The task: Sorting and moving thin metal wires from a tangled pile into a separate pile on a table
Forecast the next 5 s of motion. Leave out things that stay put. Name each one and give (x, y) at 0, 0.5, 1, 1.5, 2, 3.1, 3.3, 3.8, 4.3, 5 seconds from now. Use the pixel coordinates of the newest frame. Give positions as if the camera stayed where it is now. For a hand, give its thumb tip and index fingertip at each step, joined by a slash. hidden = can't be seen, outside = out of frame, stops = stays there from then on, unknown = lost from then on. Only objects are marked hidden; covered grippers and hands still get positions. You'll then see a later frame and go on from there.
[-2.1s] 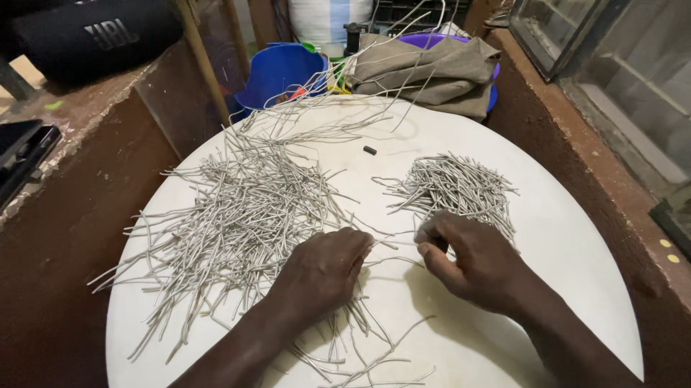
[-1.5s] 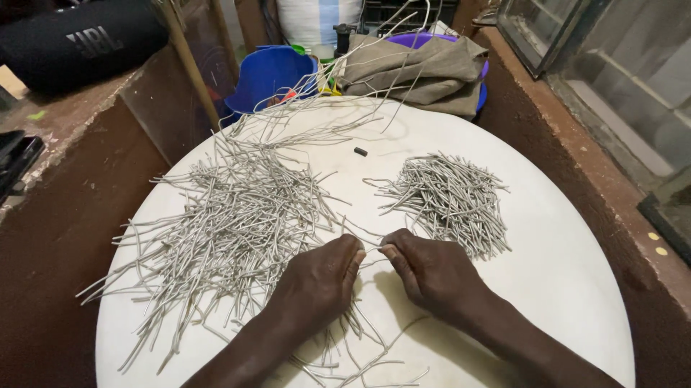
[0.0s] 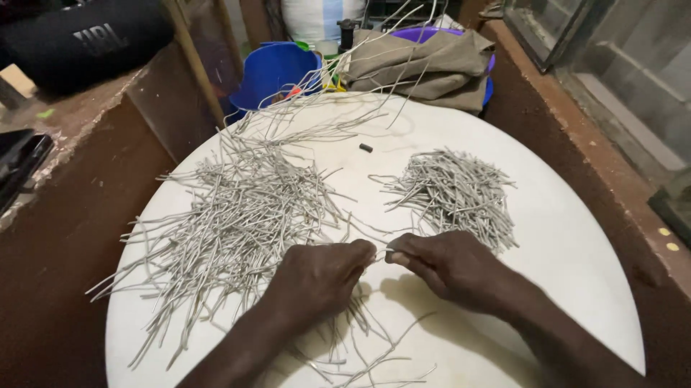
thin grey metal wire: (382, 250) (369, 235) (371, 240) (362, 229) (371, 239) (378, 243) (375, 241) (385, 261) (373, 240) (378, 243)
left hand: (361, 264)/(361, 265) (360, 236)/(371, 233) (359, 248)/(362, 246) (354, 235)/(362, 222) (356, 239)/(354, 244) (366, 253)/(363, 260) (360, 243)/(371, 249) (369, 272)/(381, 264) (361, 241)/(368, 239) (363, 249)/(357, 262)
right hand: (399, 263)/(393, 256) (373, 260)/(368, 241) (384, 258)/(386, 250) (371, 268)/(364, 231) (387, 261)/(398, 282) (387, 239)/(421, 269) (385, 238)/(403, 278) (395, 262)/(439, 283) (380, 246)/(400, 290) (392, 243)/(415, 281)

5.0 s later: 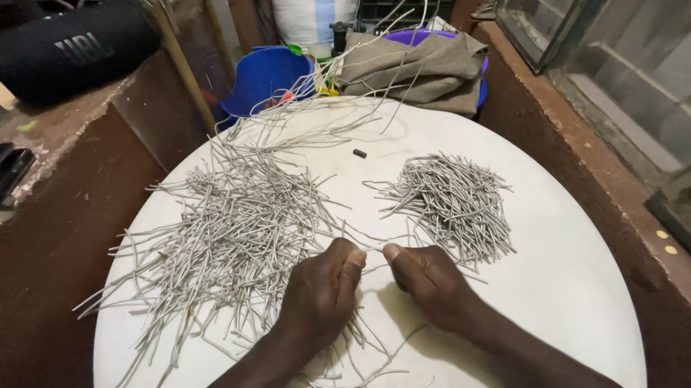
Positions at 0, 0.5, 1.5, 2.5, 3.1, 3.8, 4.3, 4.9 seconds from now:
thin grey metal wire: (374, 249) (381, 268) (363, 246) hidden hidden hidden hidden hidden
left hand: (358, 256)/(353, 269) (360, 283)/(356, 280) (353, 254)/(362, 266) (379, 262)/(385, 227) (401, 293)/(406, 283) (392, 280)/(391, 272) (347, 239)/(350, 208) (352, 250)/(344, 250)
right hand: (388, 249)/(411, 287) (393, 272)/(446, 286) (364, 259)/(376, 305) (426, 215)/(424, 236) (412, 175)/(421, 174) (361, 204)/(348, 186) (405, 244)/(393, 247) (387, 242)/(388, 247)

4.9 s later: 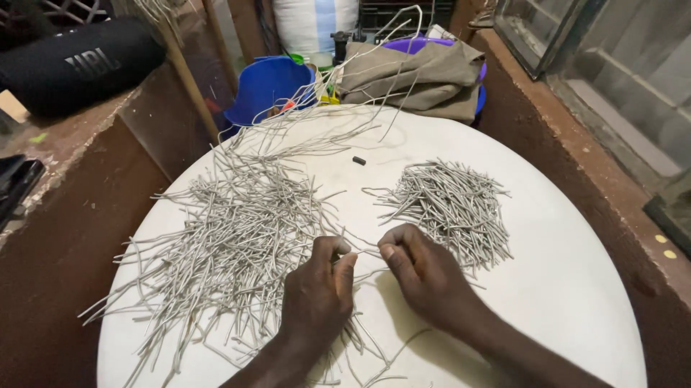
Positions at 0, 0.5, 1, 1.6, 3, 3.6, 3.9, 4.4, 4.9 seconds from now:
thin grey metal wire: (366, 251) (356, 244) (356, 247) (359, 250) (354, 244) (370, 249) (460, 201) hidden hidden
left hand: (352, 257)/(343, 257) (344, 249)/(342, 248) (346, 256)/(345, 259) (346, 256)/(346, 259) (346, 259)/(347, 252) (367, 279)/(365, 228) (376, 288)/(370, 230) (319, 243)/(322, 206) (259, 214)/(259, 181)
right hand: (385, 249)/(387, 254) (372, 254)/(368, 251) (372, 267)/(367, 255) (377, 260)/(371, 257) (362, 264)/(353, 270) (371, 262)/(368, 275) (479, 181)/(463, 189) (458, 181)/(454, 167) (367, 263)/(368, 254)

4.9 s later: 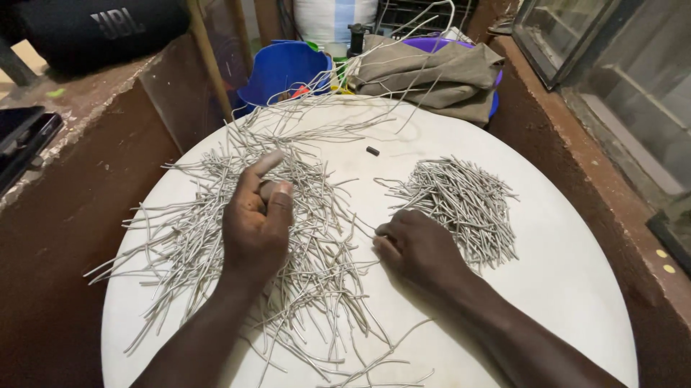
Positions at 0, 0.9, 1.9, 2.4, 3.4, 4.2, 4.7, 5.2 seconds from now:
thin grey metal wire: (374, 230) (395, 233) (389, 243) (371, 234) (388, 248) (388, 300) (398, 264) (392, 263)
left hand: (281, 188)/(283, 156) (361, 245)/(374, 219) (364, 246)/(368, 239) (350, 226)/(356, 232) (359, 257)/(359, 258) (365, 315)/(355, 310) (381, 270)/(382, 265) (374, 257)/(373, 255)
right hand: (376, 251)/(376, 243) (456, 237)/(424, 234) (406, 248)/(398, 242) (376, 254)/(362, 245) (403, 262)/(385, 250) (412, 303)/(389, 299) (408, 274)/(387, 273) (410, 271)/(391, 261)

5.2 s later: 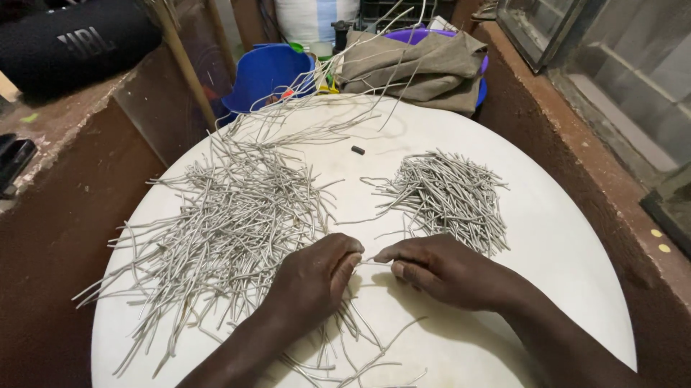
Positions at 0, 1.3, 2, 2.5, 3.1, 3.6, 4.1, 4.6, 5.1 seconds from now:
thin grey metal wire: (374, 263) (358, 244) (362, 245) (382, 252) (408, 297) (379, 284) (393, 293) (374, 282) (377, 302)
left hand: (359, 258)/(359, 256) (348, 248)/(351, 247) (351, 253)/(352, 251) (361, 278)/(355, 280) (398, 307)/(401, 331) (377, 287)/(371, 306) (382, 302)/(378, 323) (376, 287)/(377, 304) (369, 306)/(376, 324)
right hand: (397, 268)/(378, 259) (366, 254)/(368, 261) (382, 262)/(372, 251) (408, 240)/(388, 222) (373, 252)/(380, 292) (382, 268)/(401, 293) (399, 263)/(417, 300) (375, 281)/(376, 306) (392, 287)/(388, 326)

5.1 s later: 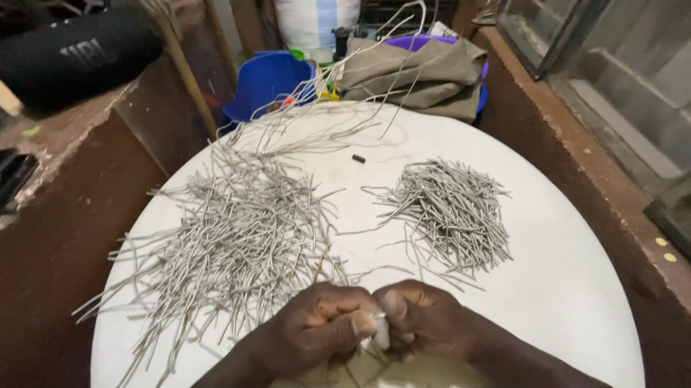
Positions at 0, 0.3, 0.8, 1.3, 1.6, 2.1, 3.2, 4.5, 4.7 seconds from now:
thin grey metal wire: (380, 316) (372, 294) (367, 289) (362, 253) (374, 263) (468, 226) hidden hidden hidden
left hand: (372, 320)/(379, 339) (368, 303)/(360, 308) (365, 298)/(349, 308) (355, 258)/(371, 248) (369, 269)/(389, 254) (292, 218)/(301, 203) (300, 209)/(305, 204) (352, 262)/(345, 263) (356, 268)/(351, 267)
right hand: (395, 300)/(391, 340) (377, 294)/(403, 310) (369, 292)/(398, 306) (370, 268)/(363, 284) (362, 283)/(357, 306) (442, 211)/(442, 214) (417, 219)/(414, 212) (400, 267)/(400, 265) (403, 269)/(386, 255)

